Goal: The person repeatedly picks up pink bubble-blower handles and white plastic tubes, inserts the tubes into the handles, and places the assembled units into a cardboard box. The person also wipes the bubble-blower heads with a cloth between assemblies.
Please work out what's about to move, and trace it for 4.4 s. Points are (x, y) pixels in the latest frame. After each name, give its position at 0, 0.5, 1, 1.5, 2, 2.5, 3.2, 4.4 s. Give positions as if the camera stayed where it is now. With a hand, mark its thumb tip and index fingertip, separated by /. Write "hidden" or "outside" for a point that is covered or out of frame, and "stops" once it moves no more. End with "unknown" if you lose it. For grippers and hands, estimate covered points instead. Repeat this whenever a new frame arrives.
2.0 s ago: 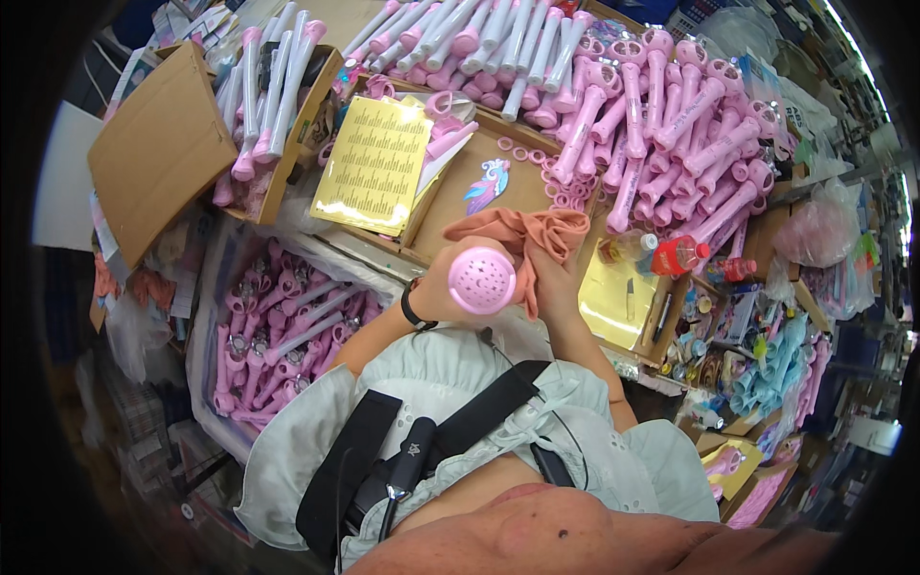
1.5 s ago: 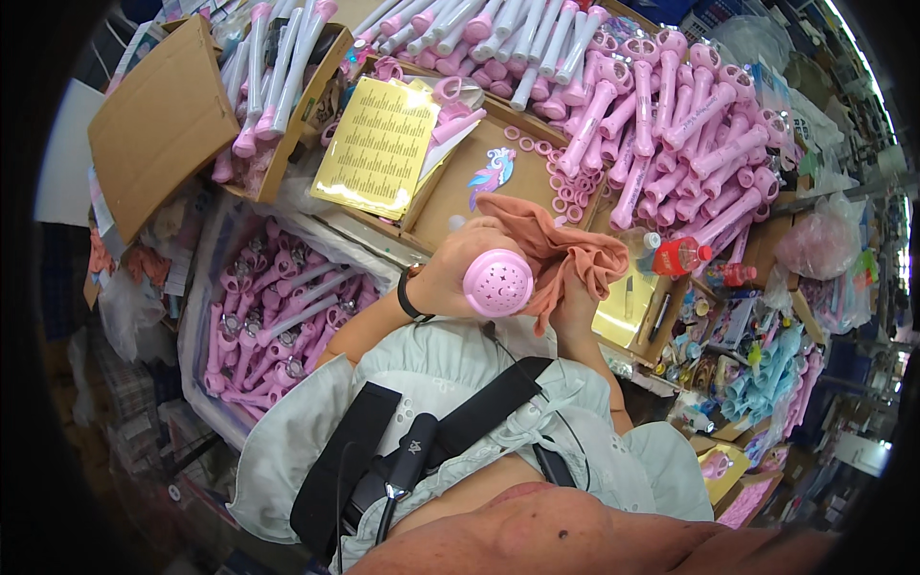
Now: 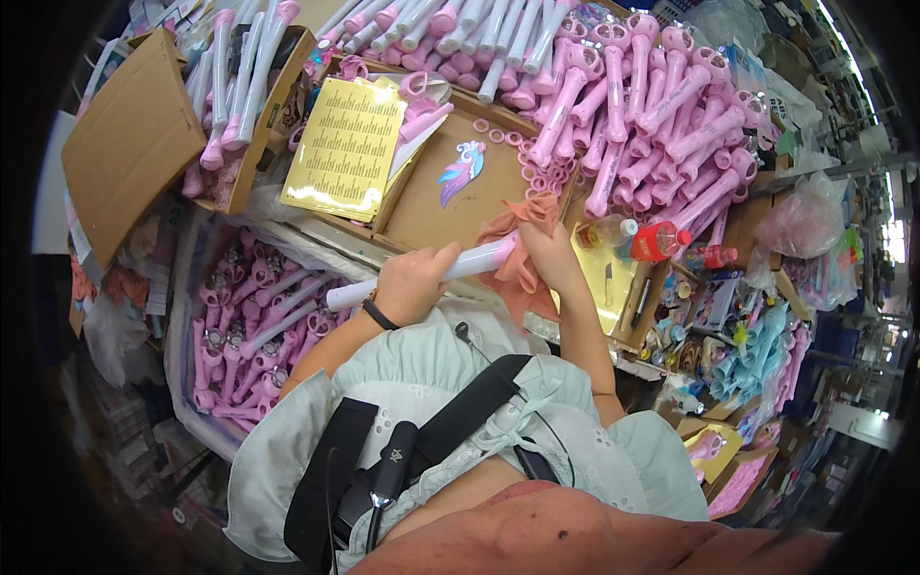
orange cloth: (523, 244) (536, 250) (547, 250) (561, 252) (556, 251) (555, 247) (529, 247) (525, 246)
white tube wand with pink head: (436, 269) (456, 247) (441, 243) (467, 234) (457, 228) (463, 197) outside outside
left hand: (446, 278)/(454, 250) (462, 263)/(456, 227) (442, 253)/(467, 220) (378, 240)/(381, 212) (359, 238)/(337, 180) (443, 223)/(446, 210) (465, 25)/(450, 20) (443, 108)/(440, 89)
right hand: (522, 220)/(507, 210) (559, 217)/(540, 205) (566, 238)/(553, 222) (592, 234)/(579, 218) (604, 231)/(587, 216) (526, 251)/(537, 223) (535, 239)/(541, 231) (525, 242)/(531, 232)

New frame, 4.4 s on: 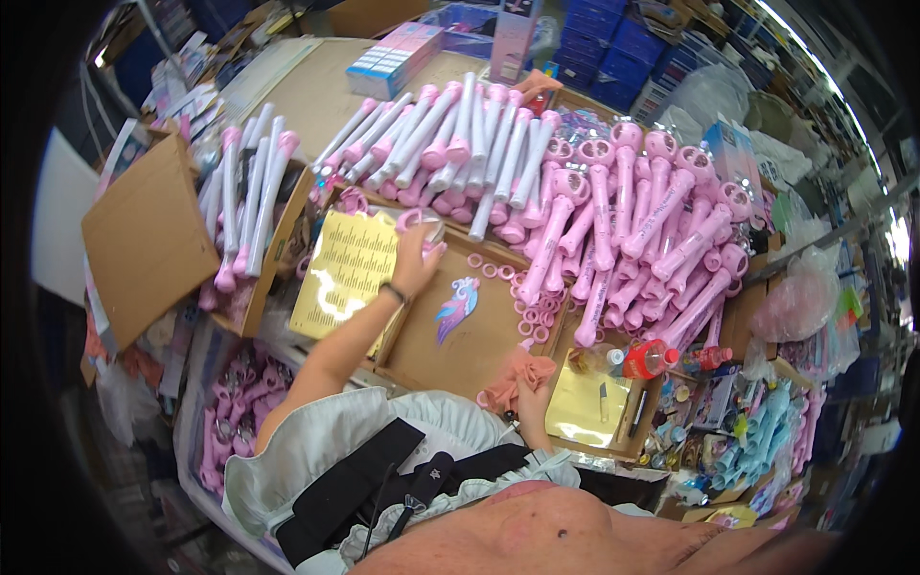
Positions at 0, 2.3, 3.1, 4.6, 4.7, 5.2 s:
orange cloth: (517, 378) (308, 423) (498, 414) (448, 375) (466, 383) (454, 373)
white tube wand with pink head: hidden (360, 417) (376, 392) (436, 407) (437, 414) (438, 428)
left hand: (435, 250)/(432, 231) (388, 436)/(345, 393) (249, 372)/(267, 333) (448, 416)/(440, 387) (451, 432)/(450, 395) (454, 450)/(468, 422)
right hand: (517, 375)/(523, 364) (360, 436)/(349, 387) (480, 418)/(487, 392) (449, 381)/(458, 357) (450, 391)/(454, 365) (488, 347)/(469, 345)

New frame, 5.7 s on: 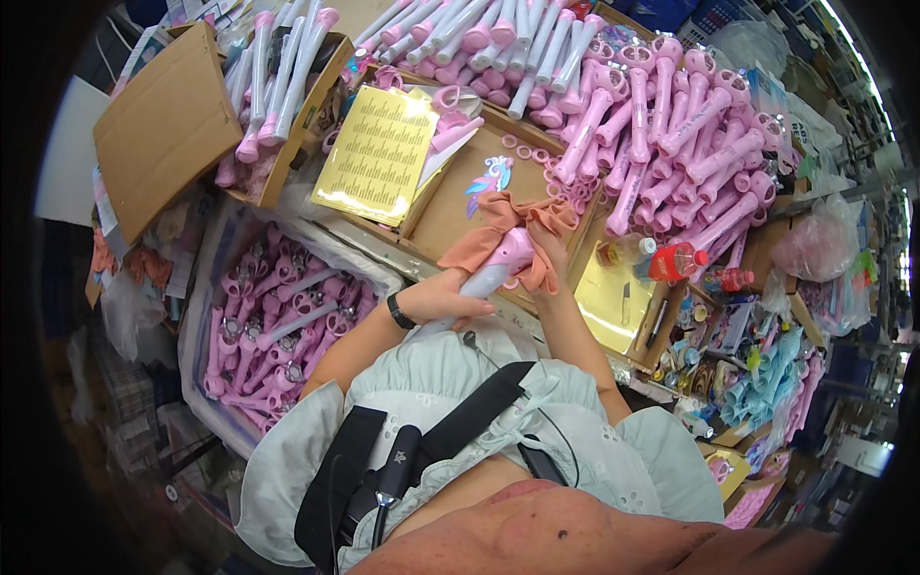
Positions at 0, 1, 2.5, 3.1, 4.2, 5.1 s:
orange cloth: (515, 230) (562, 256) (575, 267) (564, 263) (541, 271) (533, 264)
white tube wand with pink head: (474, 287) (494, 275) (462, 251) (455, 254) outside (549, 26)
left hand: (493, 309)/(503, 283) (483, 296)/(481, 251) (357, 228)/(362, 200) (351, 232)/(350, 215) (494, 63)/(501, 47) (546, 37)/(547, 37)
right hand: (536, 221)/(510, 203) (586, 249)/(569, 225) (539, 278)/(555, 253) (523, 291)/(554, 263) (562, 263)/(566, 257) (549, 257)/(547, 252)

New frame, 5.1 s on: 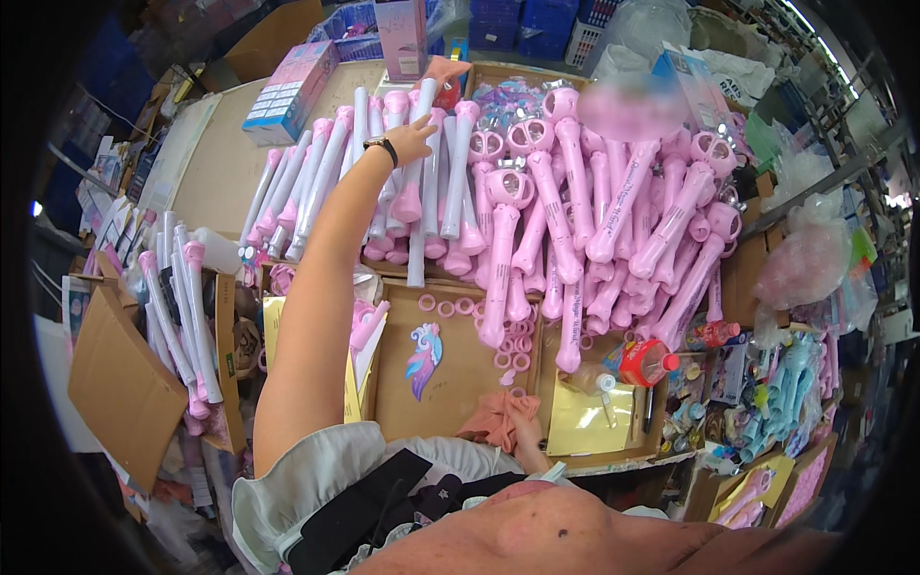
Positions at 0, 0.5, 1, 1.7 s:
orange cloth: (497, 417) (497, 418) (476, 426) (460, 453)
white tube wand with pink head: (415, 147) (408, 164) hidden hidden
left hand: (420, 155)/(423, 153) (382, 306)/(389, 294) (376, 501)/(376, 497) (329, 488)/(327, 491)
right hand: (510, 406)/(507, 397) (505, 405)/(506, 394) (473, 406)/(470, 400) (463, 448)/(460, 438)

